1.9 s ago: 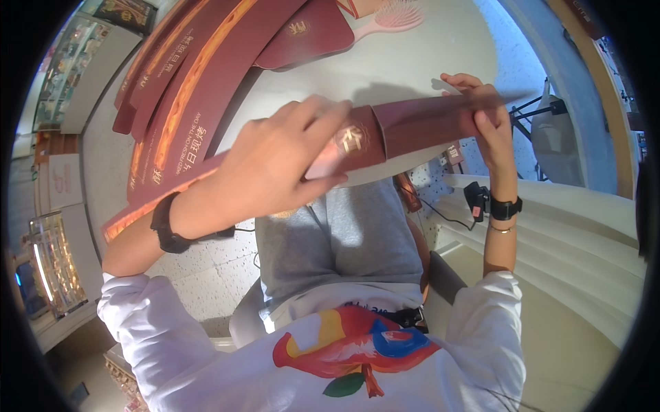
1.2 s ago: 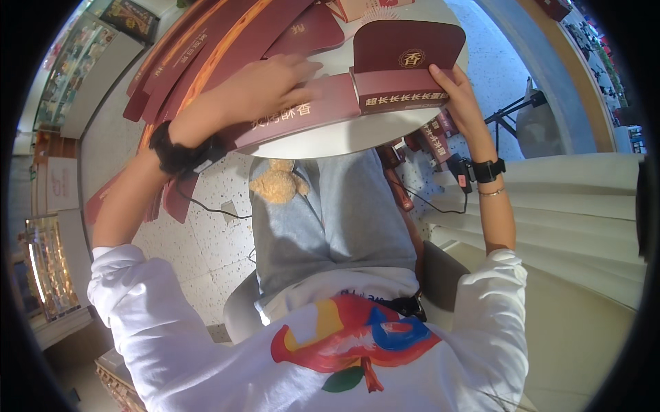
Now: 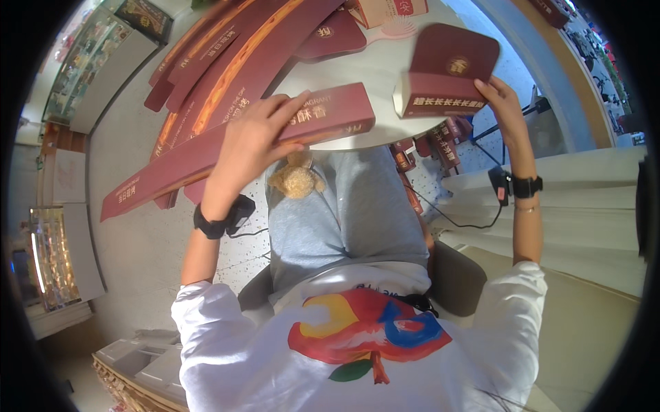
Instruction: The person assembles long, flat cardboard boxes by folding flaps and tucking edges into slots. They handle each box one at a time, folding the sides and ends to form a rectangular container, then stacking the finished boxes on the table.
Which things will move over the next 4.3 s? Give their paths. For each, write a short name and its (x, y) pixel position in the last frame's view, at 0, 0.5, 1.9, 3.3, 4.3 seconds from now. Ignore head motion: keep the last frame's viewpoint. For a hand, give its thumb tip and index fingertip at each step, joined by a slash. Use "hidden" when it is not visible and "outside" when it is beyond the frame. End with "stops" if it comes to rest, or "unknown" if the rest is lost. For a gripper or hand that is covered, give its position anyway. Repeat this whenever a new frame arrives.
long maroon egg-tart box: (211, 152) (205, 103) (210, 114) (217, 140) (235, 164)
maroon cardboard sleeve with rounded flap: (450, 82) (424, 68) (435, 77) (453, 103) (452, 93)
left hand: (298, 148)/(306, 91) (277, 97)/(287, 58) (298, 114)/(319, 60) (310, 145)/(307, 110) (311, 150)/(320, 112)
right hand: (476, 84)/(472, 77) (459, 66)/(454, 57) (460, 78)/(458, 73) (477, 107)/(478, 95) (477, 108)/(477, 97)

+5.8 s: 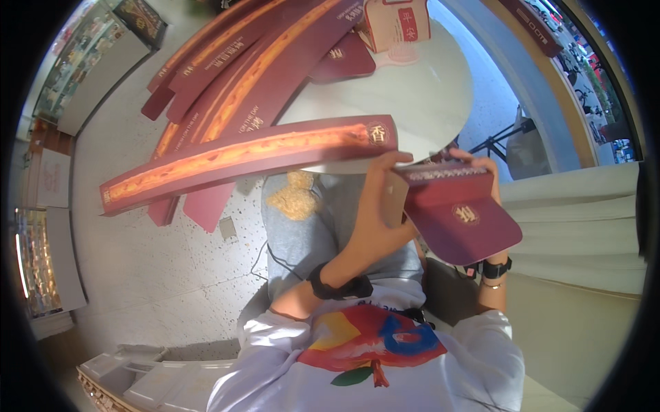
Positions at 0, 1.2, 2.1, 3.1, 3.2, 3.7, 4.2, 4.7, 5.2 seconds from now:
long maroon egg-tart box: (232, 160) (232, 160) (208, 166) (239, 180) (239, 179) (239, 177) (242, 178) (242, 179) (236, 176)
maroon cardboard sleeve with rounded flap: (454, 198) (384, 240) (440, 162) (442, 185) (443, 184) (441, 181) (453, 181) (460, 181) (455, 175)
left hand: (426, 217)/(406, 155) (358, 209)/(343, 183) (370, 172)/(398, 141) (406, 206)/(405, 183) (406, 207)/(401, 182) (403, 203)/(400, 166) (408, 205)/(413, 160) (405, 200)/(418, 160) (398, 205)/(402, 155)
right hand: (465, 194)/(471, 165) (400, 250)/(447, 189) (457, 171)/(449, 157) (452, 199)/(443, 184) (454, 201)/(445, 185) (450, 204)/(443, 190) (469, 205)/(461, 187) (476, 202)/(467, 182) (479, 193)/(466, 171)

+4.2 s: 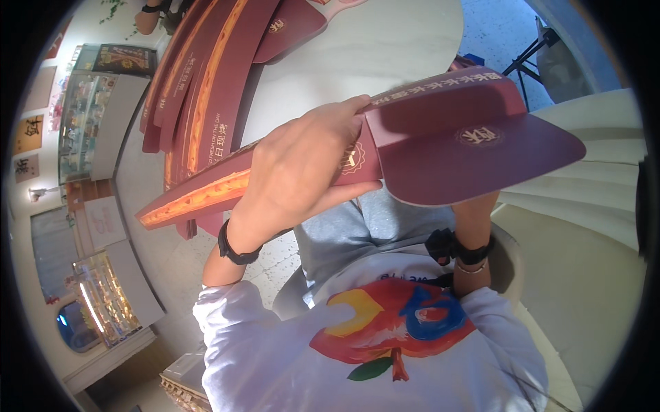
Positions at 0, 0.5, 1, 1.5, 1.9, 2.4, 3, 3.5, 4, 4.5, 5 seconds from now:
long maroon egg-tart box: (227, 185) (225, 187) (224, 184) (225, 177) (228, 177) (244, 178) (218, 170) (213, 137) (214, 130) (215, 143) (202, 143)
maroon cardboard sleeve with rounded flap: (456, 124) (461, 123) (447, 119) (443, 106) (438, 101) (473, 136) (427, 71) (393, 56) (389, 54) (382, 54) (392, 44)
left hand: (375, 179)/(355, 125) (373, 172)/(360, 124) (368, 178)/(340, 124) (362, 155)/(358, 87) (365, 150)/(355, 80) (364, 166)/(360, 156) (357, 137)/(348, 70) (343, 96)/(336, 45) (337, 93)/(322, 53) (307, 117)/(315, 62) (298, 123)/(315, 54)
right hand: (483, 152)/(469, 129) (488, 149)/(473, 123) (485, 139)/(464, 110) (473, 109)/(449, 91) (467, 113)/(450, 93) (448, 126)/(436, 105) (479, 74)/(493, 43) (412, 63)/(405, 44) (403, 63)/(404, 55) (397, 67)/(397, 54) (415, 51)/(404, 35)

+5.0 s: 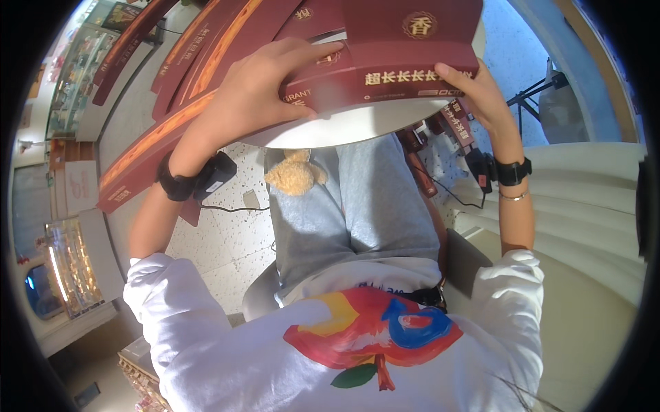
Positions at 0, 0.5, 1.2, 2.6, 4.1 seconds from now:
long maroon egg-tart box: (201, 115) (205, 128) (209, 132) (209, 132) (222, 131)
maroon cardboard sleeve with rounded flap: (415, 56) (443, 88) (428, 82) (425, 81) (374, 35)
left hand: (305, 114)/(341, 48) (312, 125)/(358, 74) (343, 113)/(343, 74) (337, 138)/(330, 66) (320, 113)/(297, 59)
right hand: (437, 67)/(427, 51) (458, 111)/(449, 79) (458, 94)/(438, 71) (451, 94)/(442, 66) (458, 74)/(453, 69)

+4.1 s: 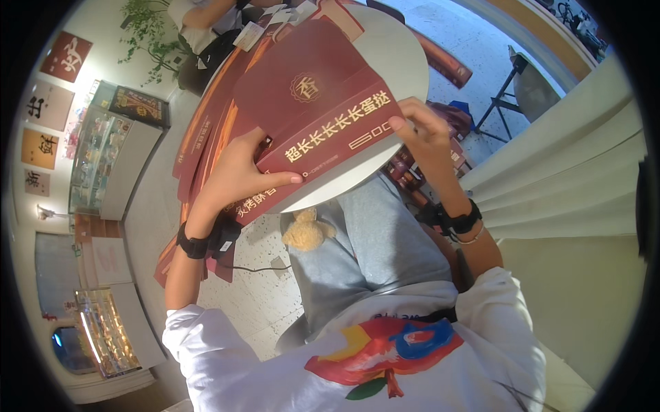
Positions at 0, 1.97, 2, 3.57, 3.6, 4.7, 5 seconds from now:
long maroon egg-tart box: (235, 206) (303, 177) (306, 175) (226, 159) (226, 157) (283, 166) (267, 142)
maroon cardboard sleeve with rounded flap: (322, 111) outside outside (137, 84) (139, 91) (292, 150) (256, 103)
left hand: (300, 181)/(277, 143) (323, 220)/(270, 199) (324, 218)/(270, 197) (293, 219)/(287, 189) (297, 220)/(290, 191) (313, 217)/(309, 190) (339, 225)/(325, 198)

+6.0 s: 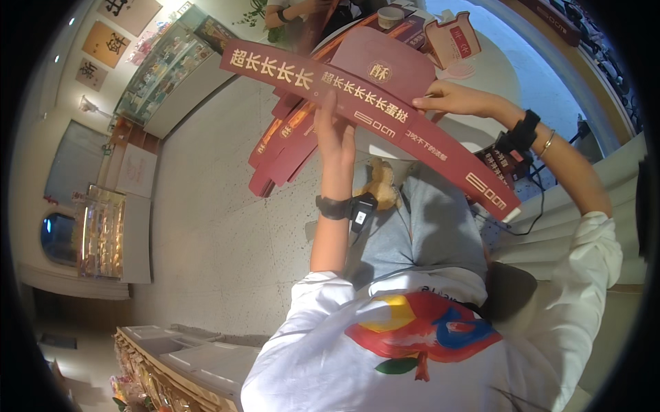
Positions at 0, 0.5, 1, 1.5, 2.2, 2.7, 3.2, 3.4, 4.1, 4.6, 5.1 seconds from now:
long maroon egg-tart box: (369, 111) (351, 111) (359, 127) (360, 149) (360, 166) (439, 143) (461, 166) (496, 209) (544, 176) (509, 159) hidden
maroon cardboard sleeve with rounded flap: (371, 91) (339, 91) (338, 112) (335, 129) (367, 149) (462, 127) (442, 137) (496, 190) (533, 150) hidden hidden
left hand: (324, 97)/(325, 89) (304, 111)/(308, 98) (228, 157)/(235, 142) (223, 152)/(231, 139) (220, 153)/(230, 138) (287, 124)/(297, 113) (284, 131)/(298, 118) (346, 172)/(354, 162) (392, 185)/(392, 181) (375, 196)/(371, 195) (384, 195)/(379, 195)
right hand: (415, 110)/(411, 114) (467, 145)/(455, 111) (475, 126)/(453, 84) (353, 124)/(355, 104) (396, 145)/(395, 123) (484, 124)/(481, 115) (580, 203)/(573, 178) (601, 236)/(591, 225) (592, 202)/(583, 217) (503, 159)/(515, 152) (542, 114)/(544, 107)

